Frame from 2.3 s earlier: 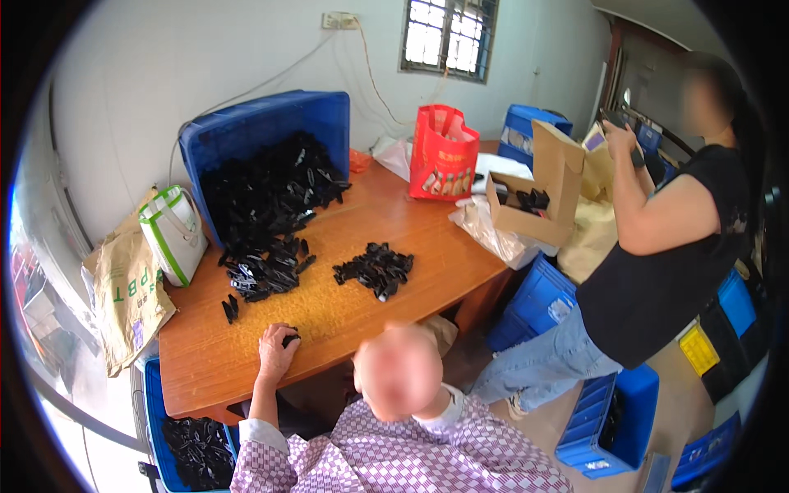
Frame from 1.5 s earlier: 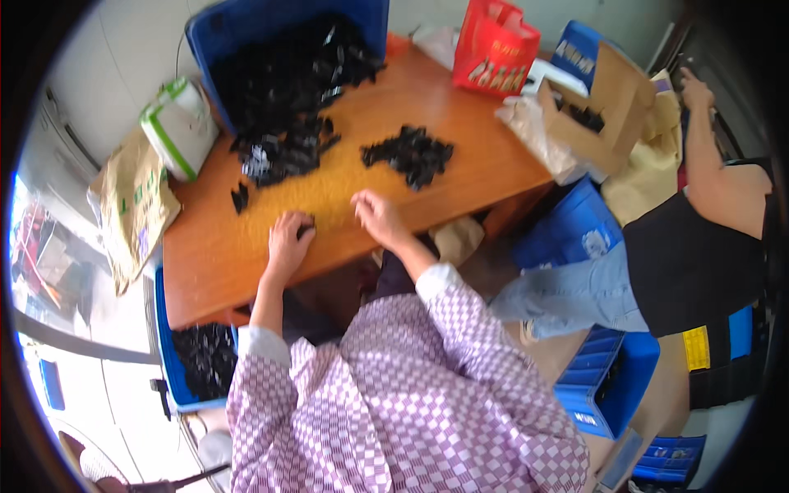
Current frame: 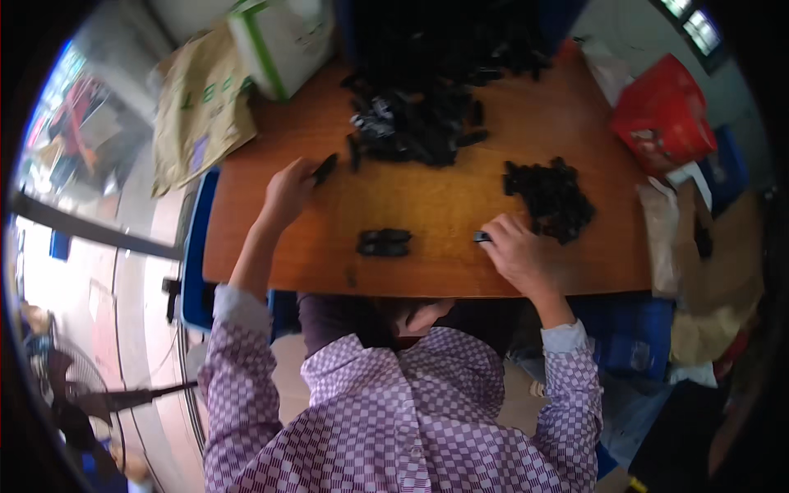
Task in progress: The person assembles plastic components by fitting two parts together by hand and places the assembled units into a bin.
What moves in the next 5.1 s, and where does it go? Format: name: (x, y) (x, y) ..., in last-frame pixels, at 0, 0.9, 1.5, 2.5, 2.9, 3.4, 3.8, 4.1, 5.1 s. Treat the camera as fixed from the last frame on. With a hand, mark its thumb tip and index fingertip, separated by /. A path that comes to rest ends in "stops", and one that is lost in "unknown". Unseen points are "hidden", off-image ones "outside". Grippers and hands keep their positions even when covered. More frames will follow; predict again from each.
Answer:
long black plastic piece: (324, 170) (424, 220) (411, 222) (403, 215) (416, 228) stops
long black plastic piece: hidden hidden hidden hidden hidden (393, 174) (411, 203) (414, 203) (430, 210)
small black plastic clip: (482, 237) (478, 243) (463, 234) (417, 216) hidden hidden hidden hidden hidden
small black plastic clip: hidden hidden hidden hidden hidden (504, 219) (482, 221) (486, 220) (446, 208)
left hand: (309, 180)/(314, 165) (389, 219)/(394, 208) (379, 212)/(382, 201) (398, 222)/(396, 210) (381, 177)/(376, 161) (390, 187)/(384, 173) (405, 216)/(406, 201) (405, 206)/(399, 192) (419, 213)/(416, 201)
right hand: (485, 243)/(489, 232) (474, 250)/(483, 240) (456, 241)/(467, 232) (416, 227)/(428, 215) (513, 221)/(526, 212) (508, 220)/(508, 217) (488, 221)/(491, 214) (478, 223)/(485, 212) (443, 218)/(452, 205)

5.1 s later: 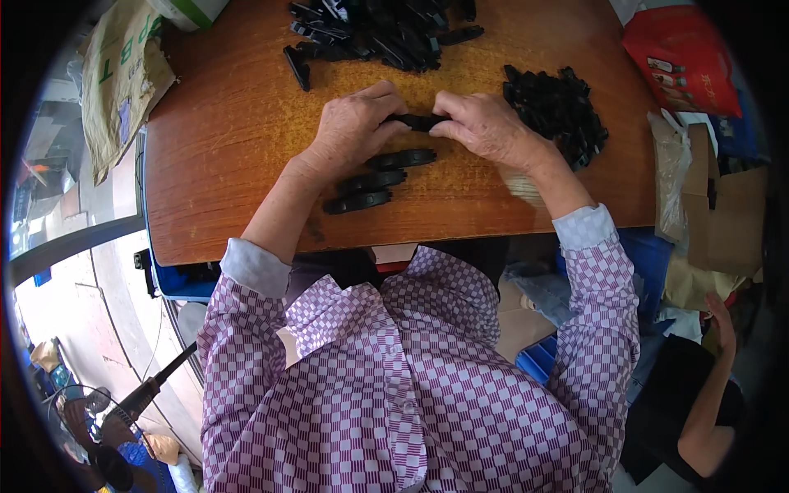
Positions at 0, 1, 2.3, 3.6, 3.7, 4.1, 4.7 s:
long black plastic piece: (417, 122) (269, 145) (204, 145) stops
long black plastic piece: (297, 68) (297, 68) (373, 156) (386, 164) stops
long black plastic piece: hidden hidden hidden (343, 71) (349, 78) (391, 120) (394, 132)
left hand: (402, 128)/(398, 112) (286, 148)/(281, 119) (364, 157)/(357, 135) (325, 60)/(332, 41) (327, 69)/(335, 49) (395, 104)/(388, 76) (378, 125)/(374, 106)
right hand: (434, 134)/(446, 117) (517, 108)/(523, 104) (453, 141)/(458, 127) (505, 93)/(489, 80) (497, 94)/(483, 80) (454, 120)/(446, 114) (457, 128)/(465, 113)

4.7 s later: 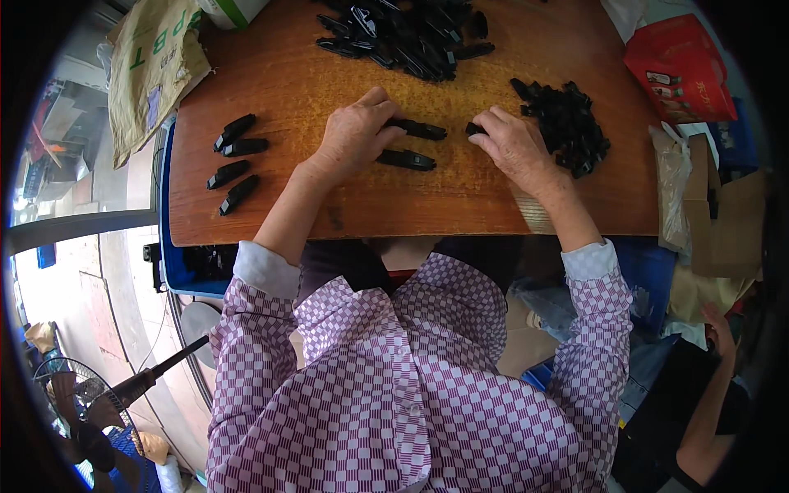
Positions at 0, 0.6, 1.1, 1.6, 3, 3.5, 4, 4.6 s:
long black plastic piece: (417, 128) (418, 131) (437, 146) stops
long black plastic piece: hidden hidden hidden hidden (434, 120) (436, 117) (455, 127) (455, 127)
small black plastic clip: (475, 129) (437, 137) hidden hidden hidden hidden hidden hidden
small black plastic clip: hidden hidden (517, 84) (516, 86) (470, 119) (456, 123) hidden hidden
small black plastic clip: hidden hidden hidden hidden (521, 89) (521, 89) (515, 84) (502, 112)
left hand: (399, 131)/(396, 114) (405, 139)/(403, 125) (394, 76)/(399, 58) (397, 80)/(406, 58) (417, 123)/(414, 105) (419, 129)/(415, 113) (420, 75)/(422, 54) (430, 109)/(431, 94)
right hand: (472, 137)/(479, 124) (435, 144)/(445, 133) (517, 111)/(517, 101) (515, 100)/(514, 94) (466, 127)/(475, 116) (453, 132)/(463, 123) (511, 82)/(509, 66) (498, 116)/(503, 103)

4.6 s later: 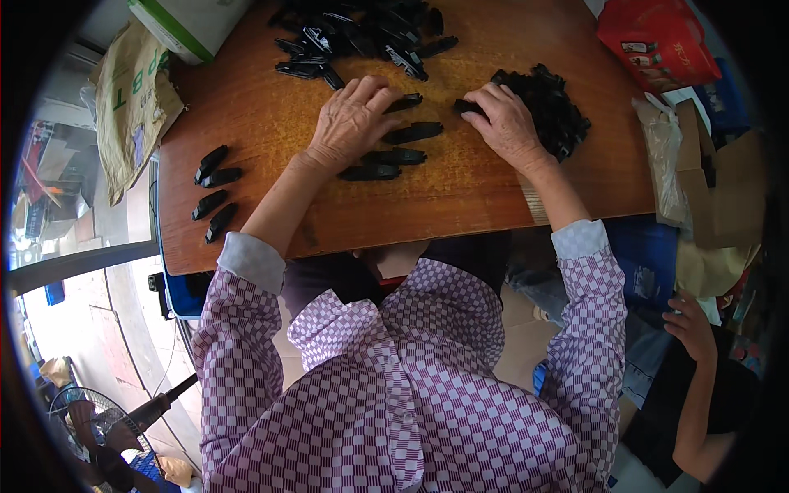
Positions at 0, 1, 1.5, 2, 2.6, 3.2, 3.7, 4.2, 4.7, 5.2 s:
long black plastic piece: (401, 104) (413, 108) (417, 111) (417, 111) (417, 111) (417, 111) (417, 111) hidden hidden hidden
long black plastic piece: hidden hidden (403, 91) (413, 87) (422, 92) (426, 96) (416, 87) (419, 103) hidden hidden
small black plastic clip: (467, 107) (433, 111) hidden hidden hidden hidden hidden hidden hidden hidden
small black plastic clip: hidden hidden hidden (463, 99) (453, 84) (443, 91) hidden hidden hidden hidden
left hand: (395, 115)/(394, 99) (401, 110)/(401, 96) (393, 87)/(401, 73) (404, 75)/(400, 75) (409, 97)/(398, 87) (410, 101)/(405, 92) (401, 101)/(398, 91) (424, 113)/(410, 89) (323, 128)/(308, 111) (178, 170)/(164, 161)
right hand: (467, 112)/(470, 97) (444, 108)/(446, 95) (482, 81)/(471, 64) (465, 106)/(466, 91) (456, 93)/(460, 80) (442, 96)/(452, 87) (431, 100)/(442, 92) (446, 83)/(445, 84) (459, 80)/(460, 83) (450, 88)/(455, 90)

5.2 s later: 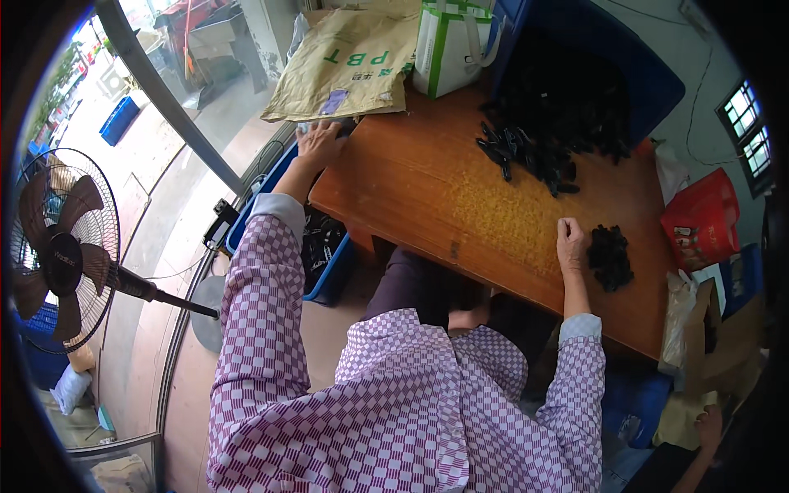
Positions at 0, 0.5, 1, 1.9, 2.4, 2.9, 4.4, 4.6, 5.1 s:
left hand: (352, 143)/(344, 128) (369, 169)/(364, 156) (370, 163)/(365, 154) (335, 154)/(341, 154) (340, 156)/(346, 157) (341, 154)/(347, 155) (337, 152)/(342, 151) stops
right hand: (560, 218)/(561, 222) (545, 222)/(544, 225) (549, 239)/(547, 244) (549, 247)/(545, 250) (549, 247)/(546, 250) (548, 247)/(545, 251) (668, 323)/(663, 322) (628, 311)/(624, 308) (622, 304)/(617, 303)

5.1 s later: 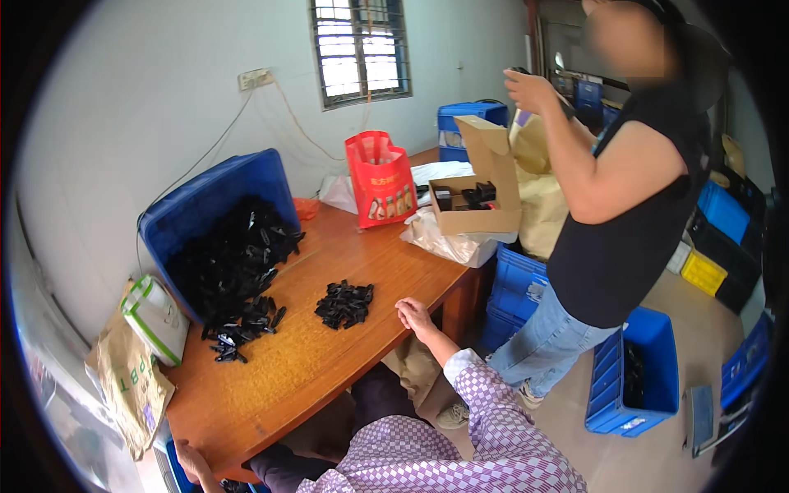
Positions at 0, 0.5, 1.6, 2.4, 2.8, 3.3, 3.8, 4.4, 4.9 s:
left hand: (182, 445)/(183, 441) (183, 444)/(183, 439) (179, 445)/(177, 441) (176, 442)/(174, 437) (179, 446)/(174, 440) (179, 449)/(174, 443) (182, 453)/(178, 447) (210, 418)/(209, 412) (231, 373)/(227, 361)
right hand: (399, 302)/(397, 307) (402, 266)/(394, 276) (387, 315)/(387, 321) (383, 315)/(382, 321) (383, 316)/(381, 321) (393, 313)/(392, 318) (355, 326)/(356, 306) (346, 322)/(343, 310) (342, 321)/(340, 311)

